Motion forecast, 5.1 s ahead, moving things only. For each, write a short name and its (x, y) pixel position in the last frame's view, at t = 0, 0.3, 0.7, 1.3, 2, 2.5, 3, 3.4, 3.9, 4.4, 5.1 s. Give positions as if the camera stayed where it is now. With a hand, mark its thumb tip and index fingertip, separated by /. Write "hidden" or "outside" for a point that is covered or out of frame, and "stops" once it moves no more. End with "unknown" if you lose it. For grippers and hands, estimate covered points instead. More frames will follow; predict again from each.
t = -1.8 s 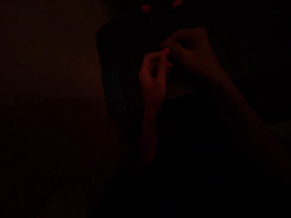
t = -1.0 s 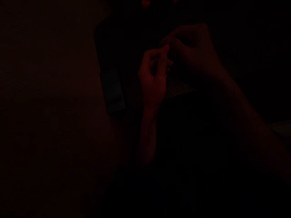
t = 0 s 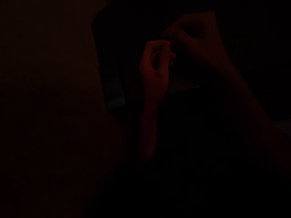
left hand: (167, 43)/(171, 47) (167, 43)/(171, 47) (166, 43)/(170, 47) (170, 40)/(172, 46) (176, 39)/(171, 46) (167, 44)/(171, 47) stops

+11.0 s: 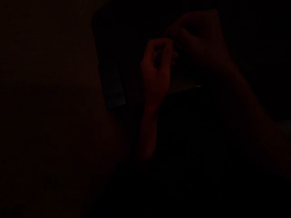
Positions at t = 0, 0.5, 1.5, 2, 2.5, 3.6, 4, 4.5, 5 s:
left hand: (168, 42)/(172, 46) (168, 43)/(173, 46) (176, 36)/(175, 43) (170, 41)/(171, 43) (169, 42)/(166, 50) (173, 35)/(168, 51) (171, 36)/(168, 52) (175, 31)/(169, 50) (174, 32)/(168, 50)
right hand: (170, 31)/(165, 38) (170, 32)/(166, 39) (170, 30)/(166, 40) (171, 28)/(164, 37) (170, 25)/(162, 35) (170, 24)/(160, 38) (170, 24)/(160, 38) (170, 25)/(160, 38) (168, 26)/(160, 40)

